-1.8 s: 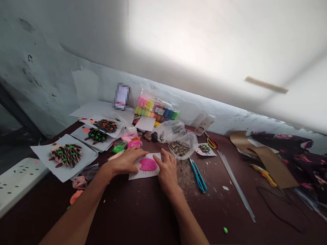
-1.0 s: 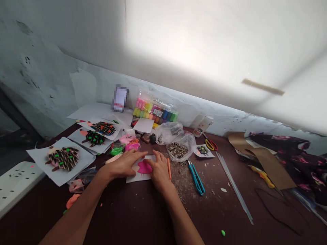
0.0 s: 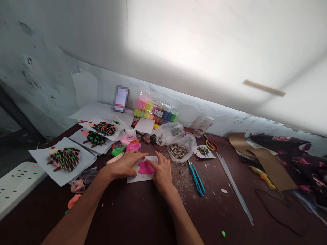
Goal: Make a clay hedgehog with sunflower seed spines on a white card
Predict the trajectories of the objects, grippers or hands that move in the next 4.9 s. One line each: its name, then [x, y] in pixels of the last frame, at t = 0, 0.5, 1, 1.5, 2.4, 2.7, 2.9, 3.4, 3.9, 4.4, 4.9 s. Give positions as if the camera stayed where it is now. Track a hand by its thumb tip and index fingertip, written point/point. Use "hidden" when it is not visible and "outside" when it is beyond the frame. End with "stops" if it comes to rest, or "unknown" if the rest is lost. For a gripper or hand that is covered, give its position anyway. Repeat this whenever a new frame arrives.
bright pink clay in plastic wrapper: [133, 146] [133, 146] [133, 146] [133, 146] [133, 146] [133, 146] [136, 146] [137, 145] [145, 150] [146, 152] [145, 153]
left hand: [132, 172]/[147, 155] [132, 172]/[148, 155] [133, 172]/[148, 155] [132, 173]/[147, 156] [133, 171]/[145, 157] [132, 152]/[139, 142] [133, 152]/[138, 141] [135, 147]/[139, 141] [144, 151]/[149, 144] [145, 154]/[151, 147] [144, 154]/[150, 150]
right hand: [154, 166]/[146, 160] [153, 166]/[146, 159] [156, 166]/[149, 161] [157, 167]/[149, 160] [163, 168]/[155, 159] [162, 173]/[153, 165] [166, 170]/[157, 160] [152, 151]/[148, 150] [151, 151]/[147, 154] [149, 156]/[147, 156] [151, 154]/[150, 154]

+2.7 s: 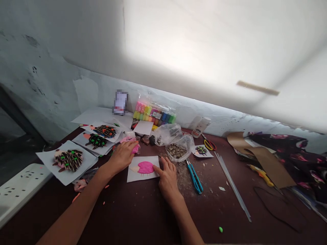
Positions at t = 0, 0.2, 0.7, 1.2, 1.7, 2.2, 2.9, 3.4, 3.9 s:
bright pink clay in plastic wrapper: [135, 148] [135, 147] [137, 146] [144, 150] [144, 152] [144, 154] [139, 154] [136, 150] [133, 146]
left hand: [132, 152]/[138, 143] [132, 153]/[137, 142] [135, 148]/[139, 142] [143, 152]/[147, 145] [144, 154]/[150, 148] [143, 154]/[149, 150] [147, 152]/[148, 155] [143, 148]/[141, 152] [136, 148]/[140, 147]
right hand: [161, 172]/[152, 165] [165, 170]/[156, 160] [150, 151]/[147, 150] [149, 151]/[146, 154] [148, 156]/[146, 157] [149, 154]/[149, 154] [147, 153]/[145, 156] [155, 150]/[153, 151] [151, 159]/[149, 161]

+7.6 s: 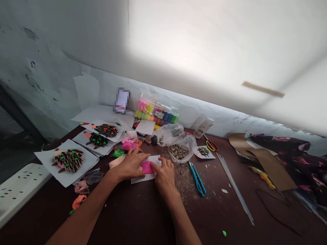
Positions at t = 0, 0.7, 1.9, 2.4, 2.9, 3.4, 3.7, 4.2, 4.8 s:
right hand: [155, 168]/[149, 162] [148, 169]/[145, 164] [161, 169]/[153, 164] [161, 173]/[154, 165] [156, 175]/[148, 167] [152, 176]/[145, 170] [151, 174]/[144, 166] [154, 175]/[147, 165] [159, 176]/[149, 169]

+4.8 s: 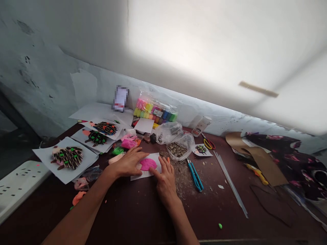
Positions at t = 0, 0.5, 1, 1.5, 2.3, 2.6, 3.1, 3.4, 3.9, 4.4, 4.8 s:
bright pink clay in plastic wrapper: [129, 143] [129, 143] [129, 143] [129, 143] [129, 143] [129, 143] [132, 143] [143, 147] [152, 143] stops
left hand: [140, 171]/[150, 155] [141, 167]/[150, 154] [137, 156]/[145, 149] [143, 173]/[151, 156] [144, 172]/[151, 156] [140, 159]/[151, 151] [127, 146]/[133, 139] [143, 150]/[146, 143] [128, 144]/[133, 140] [128, 149]/[134, 142] [127, 145]/[133, 141]
right hand: [158, 173]/[149, 167] [161, 173]/[151, 164] [160, 173]/[152, 169] [158, 172]/[152, 170] [162, 173]/[153, 164] [167, 170]/[159, 160] [152, 150]/[149, 151] [150, 150]/[149, 147] [154, 146]/[154, 143] [154, 148]/[151, 145] [153, 148]/[149, 146]

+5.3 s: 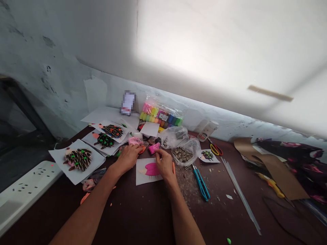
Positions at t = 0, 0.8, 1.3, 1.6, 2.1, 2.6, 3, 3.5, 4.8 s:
small clear bag of brown clay: [152, 140] [152, 140] [147, 141] [146, 141] [141, 146] [145, 148] [145, 151] stops
left hand: [138, 152]/[144, 150] [136, 151]/[143, 151] [139, 150]/[141, 153] [139, 151]/[141, 153] [146, 149]/[148, 140] [150, 148]/[148, 150] [150, 150]/[146, 151] [150, 149]/[146, 153] [151, 156]/[149, 155]
right hand: [157, 153]/[153, 151] [158, 153]/[153, 150] [149, 141]/[150, 141] [150, 141]/[149, 142] [145, 145]/[141, 144] [154, 148]/[150, 150] [155, 150]/[152, 155] [152, 155]/[151, 159] [150, 156]/[148, 156]

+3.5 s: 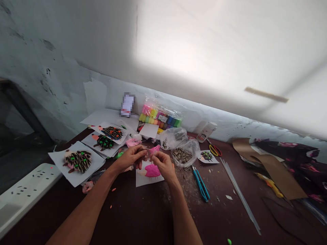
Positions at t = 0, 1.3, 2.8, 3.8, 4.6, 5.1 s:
left hand: [149, 150]/[145, 155] [151, 157]/[148, 156] [150, 156]/[147, 155] [148, 153]/[145, 152] [150, 157]/[146, 153] [150, 157]/[147, 153]
right hand: [152, 156]/[151, 160] [150, 157]/[148, 157] [148, 159]/[147, 161] [152, 159]/[147, 156] [145, 159]/[143, 159] [146, 159]/[142, 160]

